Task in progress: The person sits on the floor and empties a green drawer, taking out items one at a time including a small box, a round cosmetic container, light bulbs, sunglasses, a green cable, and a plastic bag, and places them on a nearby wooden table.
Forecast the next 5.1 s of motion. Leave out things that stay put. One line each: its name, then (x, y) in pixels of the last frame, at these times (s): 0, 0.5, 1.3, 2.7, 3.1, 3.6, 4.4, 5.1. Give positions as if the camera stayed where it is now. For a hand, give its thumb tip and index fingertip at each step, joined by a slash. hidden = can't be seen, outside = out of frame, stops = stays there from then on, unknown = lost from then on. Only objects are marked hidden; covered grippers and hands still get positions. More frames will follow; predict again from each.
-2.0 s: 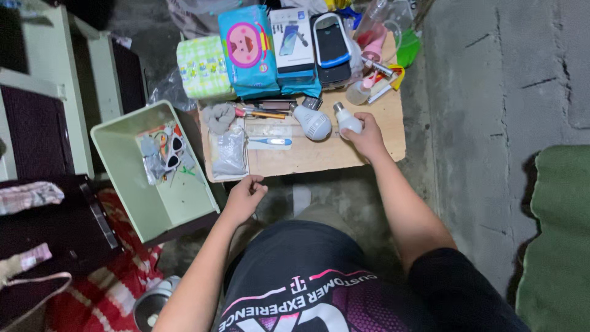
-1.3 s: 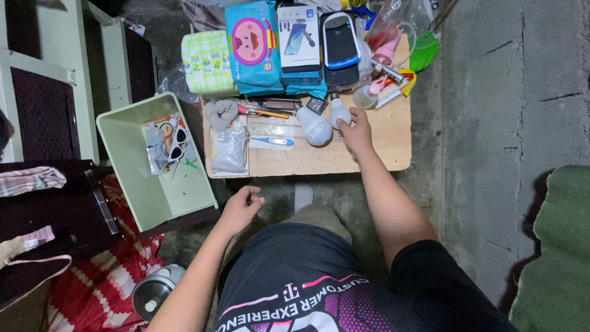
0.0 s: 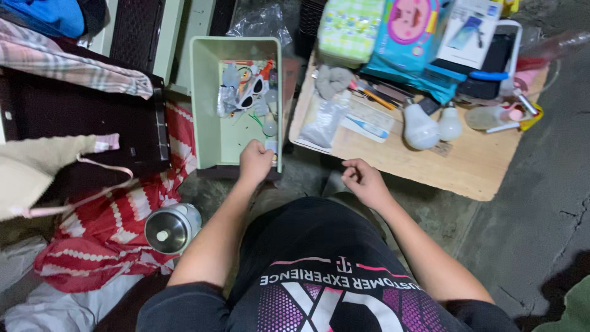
cream-necked light bulb: (269, 124) (269, 124) (265, 135) (455, 189) (475, 160) (468, 148) (469, 142) (466, 141)
left hand: (270, 150)/(263, 153) (270, 144)/(261, 141) (283, 146)/(282, 153) (371, 191)/(371, 174) (378, 179)/(373, 166) (390, 177)/(381, 153) (390, 174)/(385, 154) (374, 168)/(373, 154)
right hand: (345, 179)/(345, 167) (297, 191)/(301, 181) (289, 211)/(296, 196) (427, 190)/(451, 178) (444, 161)/(468, 152) (437, 150)/(457, 144) (440, 150)/(457, 145) (430, 171)/(444, 163)

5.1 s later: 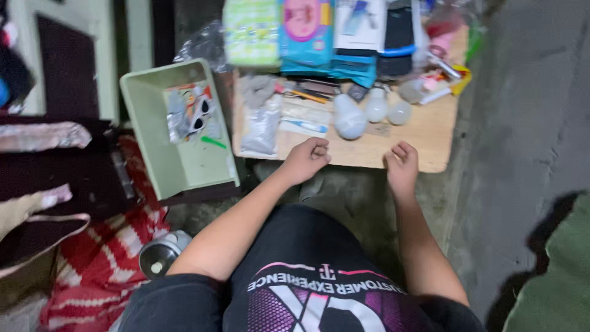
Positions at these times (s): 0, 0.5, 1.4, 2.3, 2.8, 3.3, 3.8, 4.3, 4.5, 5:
greyish LED light bulb: (210, 114) (210, 114) (229, 121) (210, 134) (218, 154) (291, 126) (319, 111) (318, 110) (310, 109) (310, 109)
left hand: (328, 159)/(326, 145) (233, 148)/(232, 142) (245, 128)/(230, 109) (228, 142)/(213, 129) (222, 161)/(223, 147) (292, 137)/(289, 112) (315, 123)/(314, 98) (317, 126)/(312, 92) (314, 128)/(303, 98) (240, 153)/(272, 140)
right hand: (388, 150)/(401, 139) (321, 172)/(329, 157) (255, 220)/(262, 206) (256, 213)/(263, 199) (242, 196)/(252, 176) (311, 203)/(316, 187) (356, 215)/(359, 201) (359, 213)/(361, 199) (355, 205)/(358, 188) (270, 145)/(271, 114)

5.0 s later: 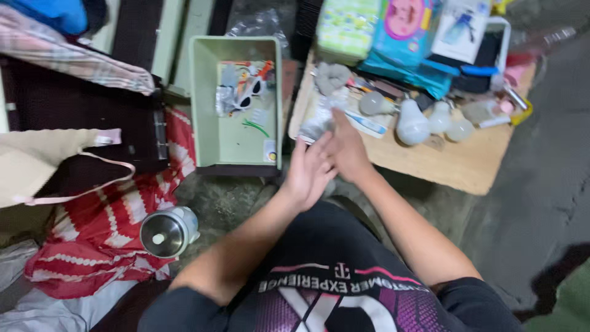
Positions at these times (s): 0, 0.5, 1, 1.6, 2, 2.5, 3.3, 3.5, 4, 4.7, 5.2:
green plastic clip with long prongs: (255, 126) (255, 126) (255, 126) (255, 135) (262, 158) (270, 185) (297, 182) (304, 193) (394, 208) (487, 160) (473, 150)
left hand: (304, 141)/(333, 136) (240, 154)/(236, 144) (257, 144)/(260, 138) (255, 154)/(255, 152) (258, 176)/(261, 182) (270, 183)/(273, 164) (287, 176)/(289, 158) (291, 178)/(296, 165) (351, 203)/(353, 188) (379, 210)/(386, 186) (370, 203)/(372, 181)
right hand: (329, 140)/(333, 112) (290, 160)/(290, 153) (301, 221)/(305, 214) (293, 229)/(298, 221) (287, 188)/(302, 165) (321, 181)/(324, 175) (349, 186)/(348, 167) (317, 191)/(325, 168) (356, 189)/(358, 173) (463, 167)/(469, 163) (451, 156)/(461, 153)

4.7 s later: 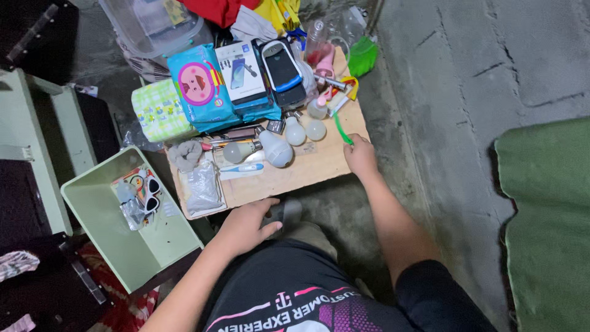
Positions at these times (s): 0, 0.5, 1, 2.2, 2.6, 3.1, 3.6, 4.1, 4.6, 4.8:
white sunglasses: (152, 195) (152, 195) (152, 195) (152, 195) (152, 195) (152, 195) (117, 209) (139, 244) (233, 215) (252, 211)
left hand: (277, 227)/(275, 201) (270, 225)/(265, 203) (272, 218)/(268, 198) (170, 230)/(163, 220) (185, 213)/(180, 201) (191, 211)/(189, 204) (158, 222)/(161, 217) (165, 253)/(167, 249) (226, 225)/(233, 220) (240, 220)/(248, 215)
right hand: (344, 140)/(347, 133) (333, 136)/(340, 128) (339, 140)/(345, 128) (206, 258)/(204, 245) (218, 284)/(220, 269) (219, 280)/(223, 265) (195, 263)/(201, 237) (197, 231)/(222, 195) (266, 202)/(264, 178) (278, 196)/(275, 178)

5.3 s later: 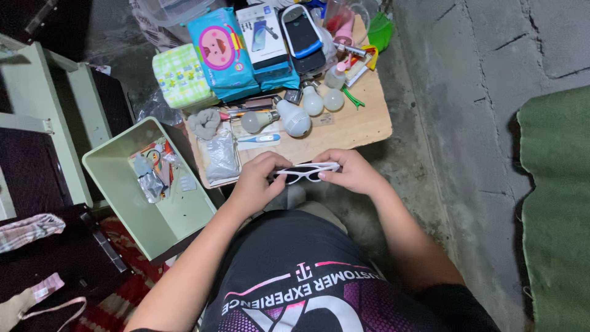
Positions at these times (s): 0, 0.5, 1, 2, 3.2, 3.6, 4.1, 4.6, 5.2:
white sunglasses: (305, 172) (365, 133) (374, 97) (361, 93) (366, 99) stops
short black audio splitter cable: (153, 157) (153, 157) (153, 157) hidden hidden (168, 158) (151, 169) (149, 226) (199, 213)
left hand: (284, 176)/(287, 166) (288, 169)/(280, 144) (269, 184)/(262, 165) (271, 175)/(265, 159) (194, 164)/(180, 152) (197, 167)/(188, 156) (179, 190)/(178, 172) (146, 252)/(163, 228) (190, 216)/(193, 204)
right hand: (320, 176)/(314, 165) (369, 145)/(363, 146) (371, 108)/(375, 106) (369, 114)/(374, 104) (237, 236)/(240, 224) (253, 243)/(257, 230) (230, 229)/(234, 212) (181, 213)/(178, 194) (248, 209)/(232, 214)

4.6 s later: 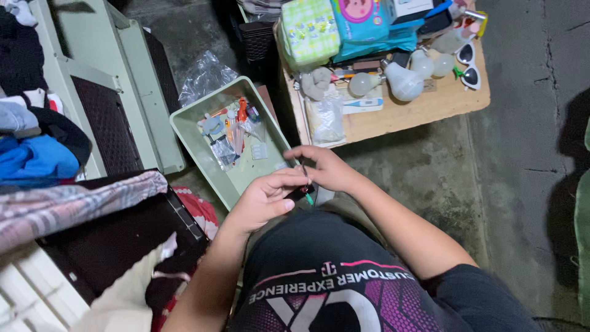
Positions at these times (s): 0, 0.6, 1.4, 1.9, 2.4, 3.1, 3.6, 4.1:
short black audio splitter cable: (303, 175) (365, 163) (417, 151) (387, 165) (384, 183) (430, 124) (466, 112) (434, 111)
left hand: (293, 203)/(305, 180) (321, 171)/(321, 160) (365, 175)/(363, 171) (336, 170)/(341, 163) (337, 187)/(338, 174) (379, 129)/(375, 138) (450, 130)/(445, 116) (407, 131)/(406, 139)
right hand: (299, 171)/(291, 153) (391, 163)/(376, 168) (435, 150)/(431, 152) (419, 165)/(410, 161) (418, 182)/(411, 177) (458, 124)/(457, 120) (467, 117)/(463, 114) (451, 109)/(448, 110)

